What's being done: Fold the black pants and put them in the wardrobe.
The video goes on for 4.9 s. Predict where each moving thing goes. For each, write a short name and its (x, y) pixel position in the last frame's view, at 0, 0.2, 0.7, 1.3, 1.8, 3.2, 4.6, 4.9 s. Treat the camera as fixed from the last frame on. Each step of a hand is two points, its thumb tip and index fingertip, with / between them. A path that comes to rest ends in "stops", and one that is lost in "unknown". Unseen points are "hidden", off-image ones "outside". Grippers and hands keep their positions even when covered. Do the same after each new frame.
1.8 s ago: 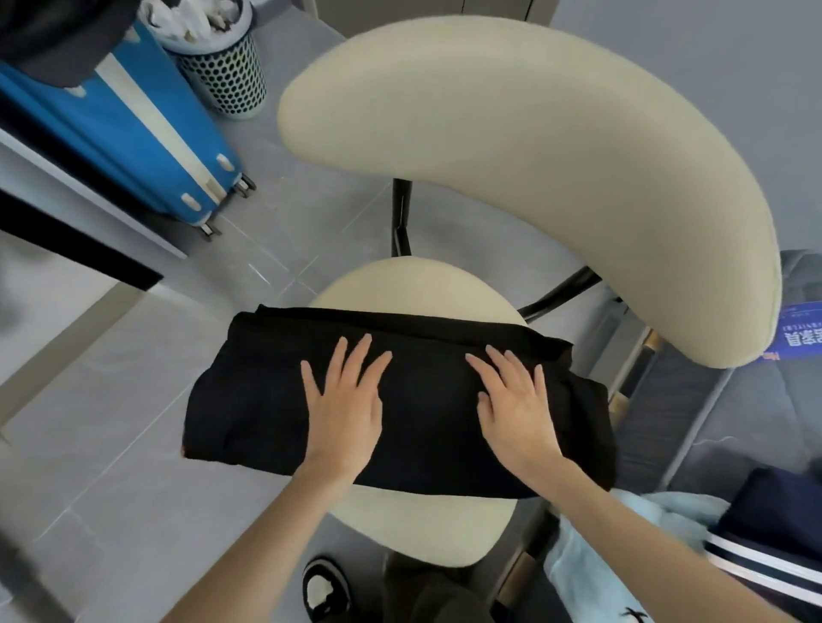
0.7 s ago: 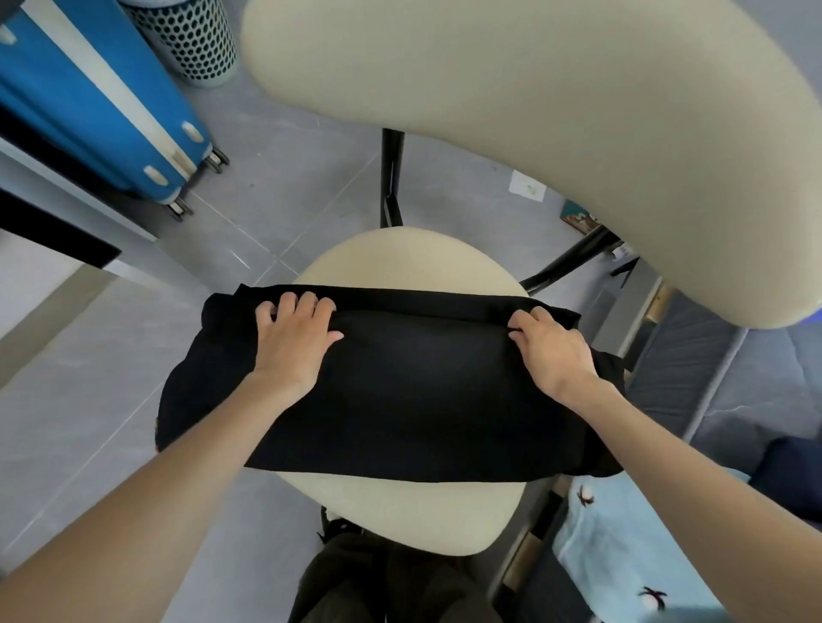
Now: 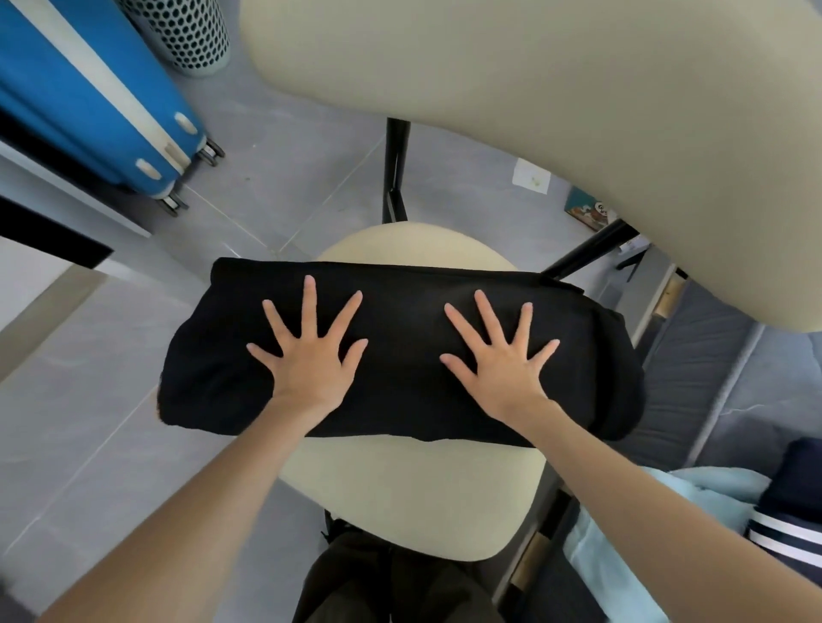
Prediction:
black pants: (405, 353) (402, 355) (377, 344) (390, 378) outside (373, 450) (388, 428) (392, 423)
left hand: (363, 337)/(353, 288) (355, 341)/(336, 289) (409, 444)/(396, 359) (398, 445)/(401, 375) (226, 509)/(288, 477) (306, 532)/(291, 523) (414, 503)/(368, 430) (413, 492)/(376, 430)
right hand: (444, 354)/(454, 304) (459, 330)/(474, 281) (393, 311)/(416, 270) (410, 317)/(426, 319) (478, 487)/(518, 293) (460, 472)/(465, 413) (420, 402)/(425, 353) (415, 411)/(447, 353)

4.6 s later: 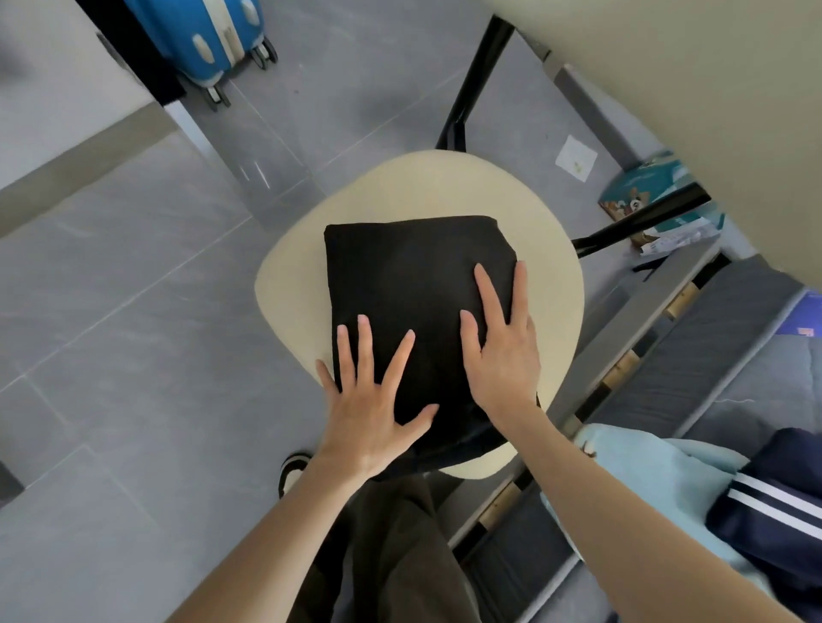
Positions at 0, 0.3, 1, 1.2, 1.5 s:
black pants: (426, 328) (428, 327) (428, 339) (395, 342) (60, 387)
left hand: (434, 404)/(403, 329) (431, 398)/(408, 334) (396, 306)/(333, 267) (347, 313)/(267, 262) outside
right hand: (466, 307)/(481, 262) (457, 317)/(499, 270) (461, 316)/(504, 275) (432, 321)/(490, 259) (99, 335)/(249, 142)

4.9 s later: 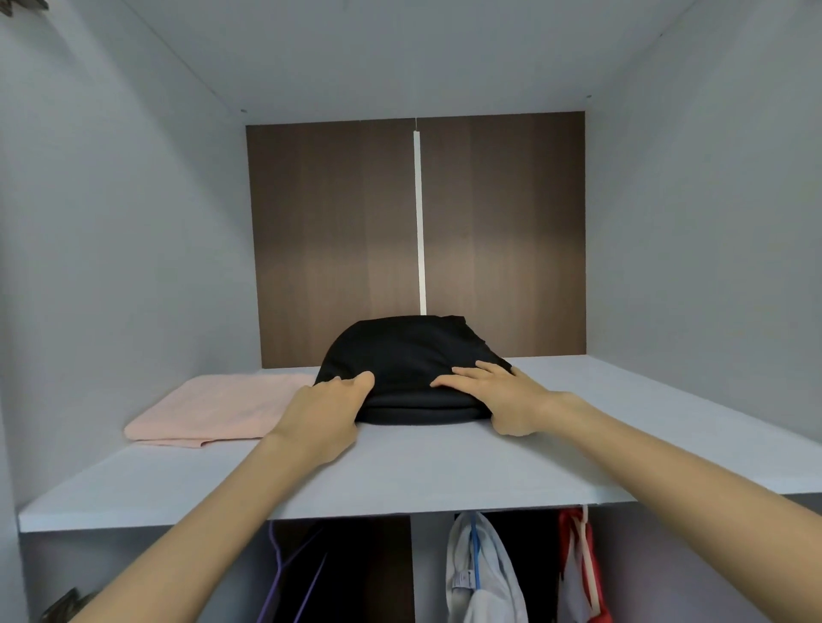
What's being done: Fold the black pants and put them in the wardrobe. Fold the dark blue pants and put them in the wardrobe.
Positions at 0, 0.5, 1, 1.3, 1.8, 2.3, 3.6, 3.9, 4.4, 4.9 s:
black pants: (408, 369) (446, 399) hidden hidden hidden hidden hidden hidden hidden hidden
left hand: (337, 401)/(356, 393) (368, 407)/(384, 360) (400, 522)/(401, 433) outside unknown
right hand: (503, 407)/(433, 379) (488, 402)/(442, 364) (543, 501)/(498, 445) outside unknown

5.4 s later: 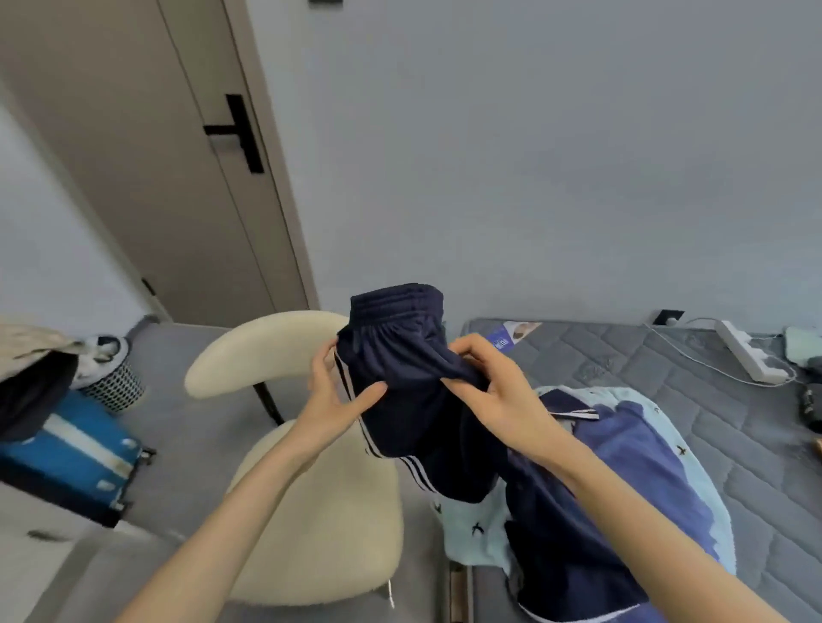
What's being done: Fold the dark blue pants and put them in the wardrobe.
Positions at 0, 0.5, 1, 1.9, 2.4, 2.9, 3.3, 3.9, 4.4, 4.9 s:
dark blue pants with white stripes: (443, 424) outside hidden hidden hidden hidden hidden hidden (23, 454) (315, 420)
left hand: (385, 383)/(337, 331) (28, 553)/(82, 475) outside unknown
right hand: (445, 377)/(440, 370) (155, 425)/(134, 407) outside unknown

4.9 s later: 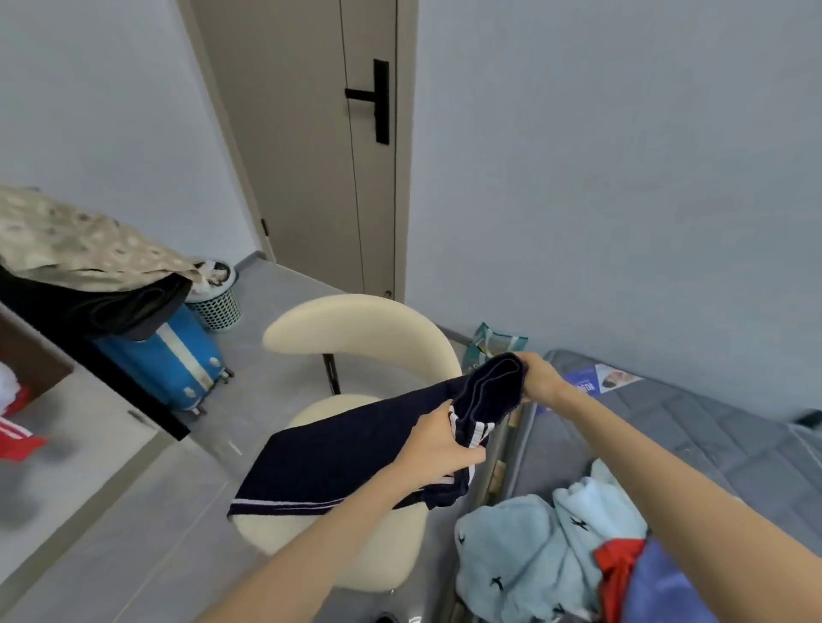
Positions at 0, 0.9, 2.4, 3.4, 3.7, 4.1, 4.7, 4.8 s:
dark blue pants with white stripes: (372, 450) (347, 475) (355, 491) (326, 474) (319, 480) (317, 477) (325, 481) (327, 480)
left hand: (477, 453)/(469, 435) (385, 498)/(381, 492) (374, 500)/(408, 472) (297, 469)/(305, 468) (305, 468)/(300, 468) (288, 462)/(289, 460) (324, 477)/(325, 451) (324, 477)/(324, 451)
right hand: (517, 374)/(495, 373) (421, 453)/(414, 447) (440, 507)/(446, 518) (320, 462)/(338, 441) (336, 464)/(336, 448) (330, 474)/(340, 450) (349, 478)/(384, 459) (349, 475)/(383, 457)

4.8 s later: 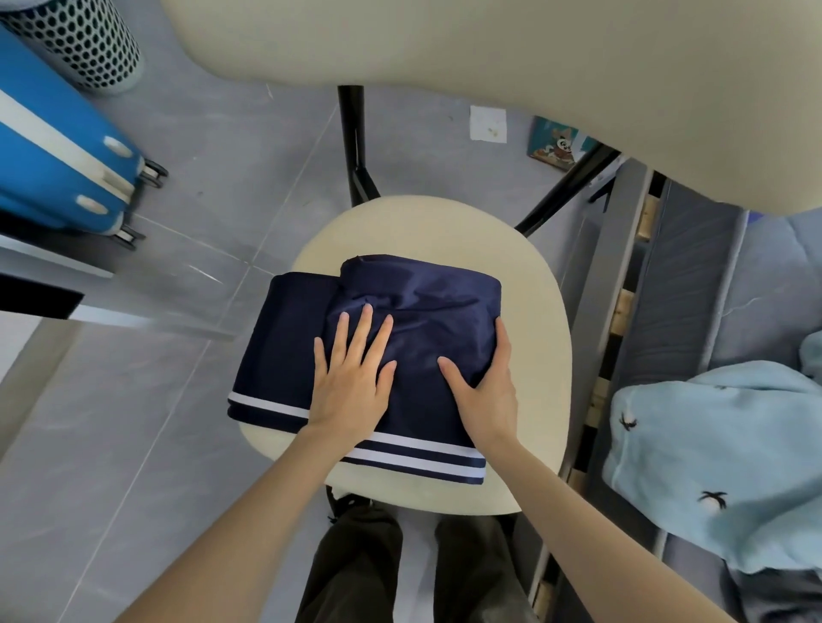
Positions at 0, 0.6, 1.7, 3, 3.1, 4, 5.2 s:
dark blue pants with white stripes: (398, 367) (481, 389) (368, 380) (363, 424) (339, 446) hidden hidden
left hand: (389, 360)/(381, 315) (508, 393)/(504, 344) (305, 352)/(277, 335) (236, 384)/(241, 365) (186, 419)/(193, 392) unknown
right hand: (441, 356)/(498, 316) (598, 367)/(647, 304) (389, 357)/(384, 317) (403, 357)/(423, 329) (375, 367)/(394, 334) unknown

